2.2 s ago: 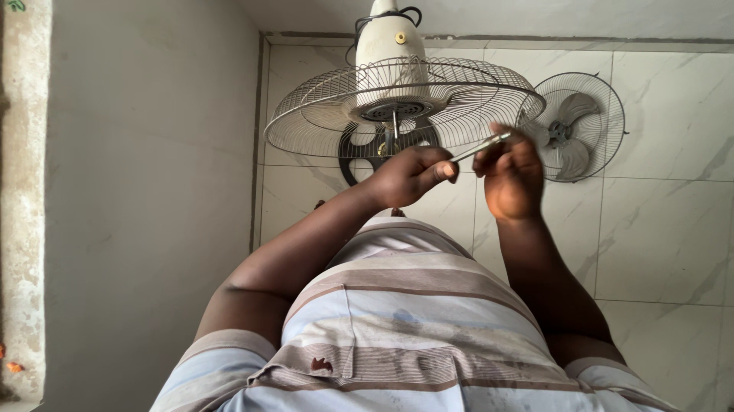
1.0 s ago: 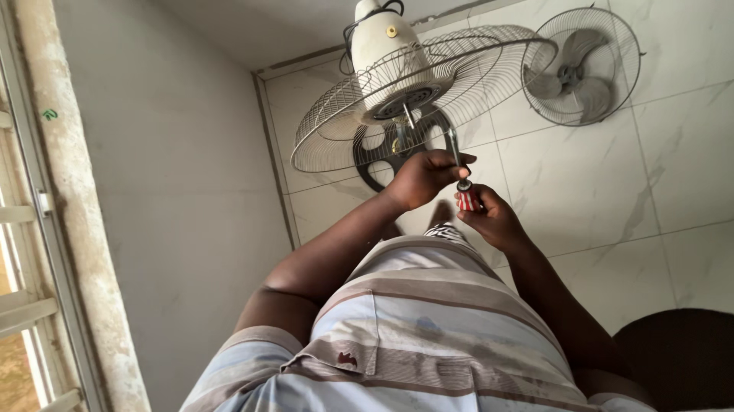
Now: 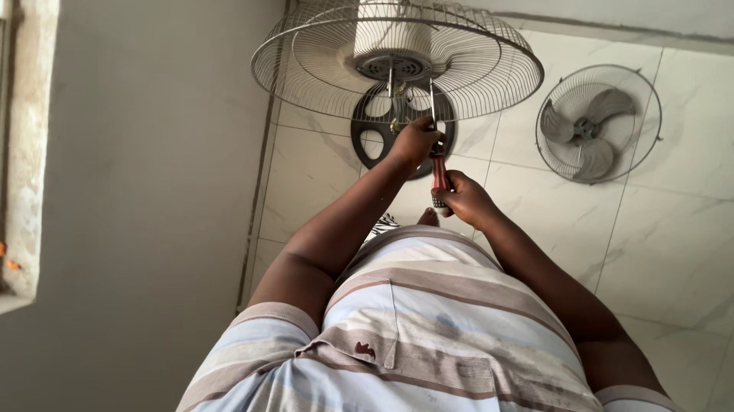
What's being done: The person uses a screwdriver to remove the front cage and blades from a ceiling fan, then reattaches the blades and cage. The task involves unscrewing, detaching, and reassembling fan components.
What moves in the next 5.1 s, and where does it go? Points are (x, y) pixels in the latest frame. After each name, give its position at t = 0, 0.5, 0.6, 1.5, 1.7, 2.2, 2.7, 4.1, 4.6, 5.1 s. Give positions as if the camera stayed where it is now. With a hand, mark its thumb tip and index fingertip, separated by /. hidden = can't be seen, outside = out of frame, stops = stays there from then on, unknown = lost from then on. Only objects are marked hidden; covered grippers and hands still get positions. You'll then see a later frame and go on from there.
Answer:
red and white handled screwdriver: (437, 158) (441, 156) (441, 156) (442, 158) (447, 157) (449, 154) (450, 149) (463, 145) (463, 148) (470, 143)
left hand: (438, 134)/(440, 122) (441, 134)/(440, 120) (442, 136)/(442, 121) (448, 127)/(443, 115) (450, 123)/(445, 115) (450, 120)/(451, 119) (452, 123)/(445, 118) (466, 130)/(452, 123) (460, 118)/(467, 122) (470, 127)/(464, 122)
right hand: (434, 191)/(435, 188) (438, 191)/(439, 189) (438, 192)/(440, 192) (451, 179)/(427, 179) (456, 171)/(434, 180) (464, 167)/(446, 170) (461, 172)/(454, 165) (458, 178)/(478, 155) (473, 166)/(465, 160) (461, 177)/(491, 154)

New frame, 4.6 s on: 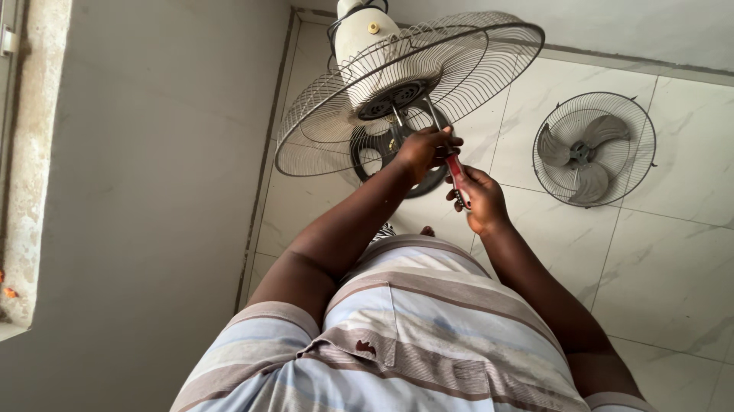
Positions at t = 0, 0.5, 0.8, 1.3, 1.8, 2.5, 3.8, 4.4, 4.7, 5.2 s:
red and white handled screwdriver: (451, 158) (457, 153) (468, 141) (462, 151) (451, 163) (450, 164) (471, 153) (453, 159) (453, 156) (466, 146)
left hand: (447, 128)/(454, 133) (458, 137)/(452, 132) (427, 123)/(429, 135) (405, 114)/(407, 121) (409, 115)/(410, 122) (408, 120)/(407, 131) (409, 126)/(408, 130) (420, 123)/(416, 125) (440, 132)/(437, 133) (423, 118)/(423, 129)
right hand: (461, 175)/(453, 169) (449, 186)/(477, 163) (470, 167)/(483, 149) (461, 178)/(472, 164) (446, 189)/(461, 179) (463, 172)/(448, 181) (473, 172)/(487, 164) (458, 175)/(453, 174) (456, 168)/(451, 168) (476, 182)/(482, 158)

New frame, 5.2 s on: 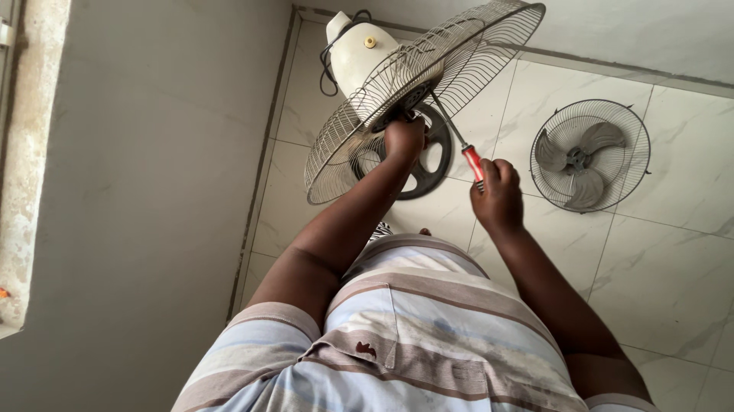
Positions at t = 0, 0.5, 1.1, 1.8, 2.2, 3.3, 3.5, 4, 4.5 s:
red and white handled screwdriver: (467, 149) (466, 154) (465, 161) (459, 166) (468, 164) (458, 170) (471, 165) (470, 163) (464, 169)
left hand: (424, 119)/(424, 130) (406, 136)/(401, 139) (413, 130)/(404, 133) (413, 130)/(399, 123) (407, 136)/(404, 137) (412, 129)/(397, 117) (411, 129)/(396, 119) (411, 133)/(401, 128) (415, 130)/(400, 122)
right hand: (476, 185)/(483, 162) (474, 179)/(485, 162) (465, 191)/(484, 183) (460, 189)/(472, 180) (470, 190)/(479, 167) (456, 210)/(470, 189) (477, 196)/(492, 181) (470, 187)/(484, 169) (469, 195)/(478, 186)

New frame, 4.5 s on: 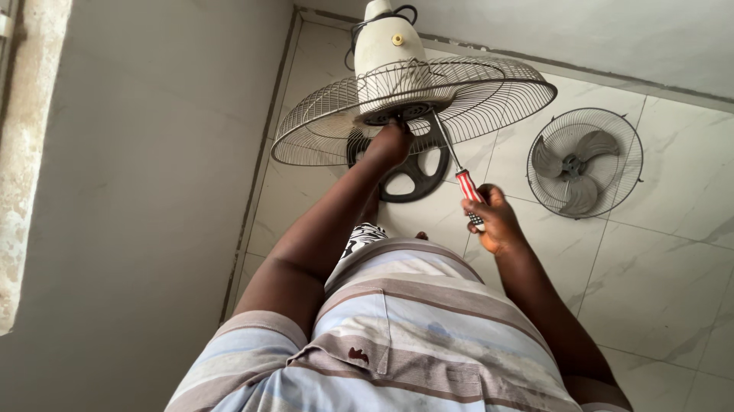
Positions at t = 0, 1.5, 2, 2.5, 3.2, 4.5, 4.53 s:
right hand: (465, 199)/(475, 190) (453, 190)/(451, 190) (454, 191)/(457, 187) (464, 183)/(470, 185) (449, 196)/(460, 193) (449, 185)/(448, 192) (452, 183)/(447, 191)

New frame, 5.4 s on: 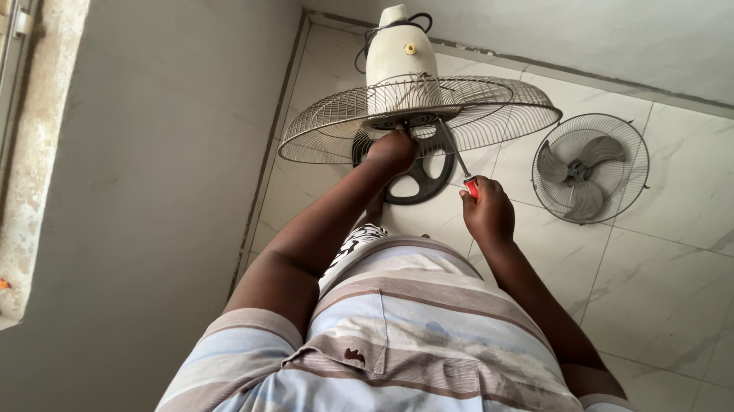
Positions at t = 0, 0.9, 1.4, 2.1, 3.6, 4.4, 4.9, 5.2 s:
red and white handled screwdriver: (468, 177) (449, 181) (455, 176) (486, 206) (620, 274) (600, 227) (668, 229) (644, 232)
white fan motor head with rear wire cage: (407, 108) (406, 101) (400, 85) (385, 84) stops
left hand: (411, 143)/(399, 136) (412, 137)/(401, 128) (411, 120)/(399, 123) (452, 180)/(440, 184) (555, 226)/(541, 226) (574, 181)/(561, 178) (601, 204)/(582, 192) (572, 206)/(559, 187)
right hand: (461, 192)/(474, 182) (448, 182)/(449, 184) (463, 171)/(448, 178) (488, 203)/(479, 202) (615, 261)/(610, 261) (604, 211)/(604, 207) (659, 216)/(652, 217) (636, 219)/(634, 219)

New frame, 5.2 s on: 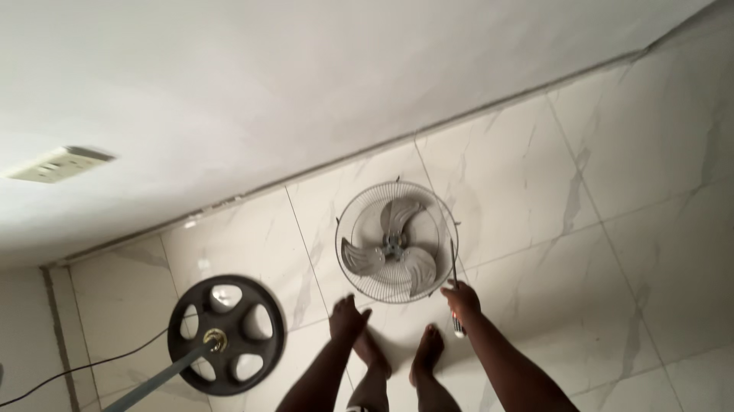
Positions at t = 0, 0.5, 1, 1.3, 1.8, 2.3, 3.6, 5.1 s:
red and white handled screwdriver: (455, 292) (434, 270) (433, 260) (435, 258) (447, 271) (486, 264) outside outside
three-blade metal fan propeller: (393, 246) (393, 246) (390, 240) (391, 240) (397, 240) (420, 259) outside outside
left hand: (371, 311)/(351, 293) (360, 276)/(346, 253) (359, 274)/(349, 252) (358, 275)/(349, 255) (369, 294)/(354, 273) (361, 302)/(334, 281) outside outside
right hand: (437, 286)/(442, 278) (422, 268)/(428, 262) (421, 259)/(439, 245) (423, 257)/(430, 258) (431, 265)/(436, 268) (475, 274)/(483, 280) outside outside

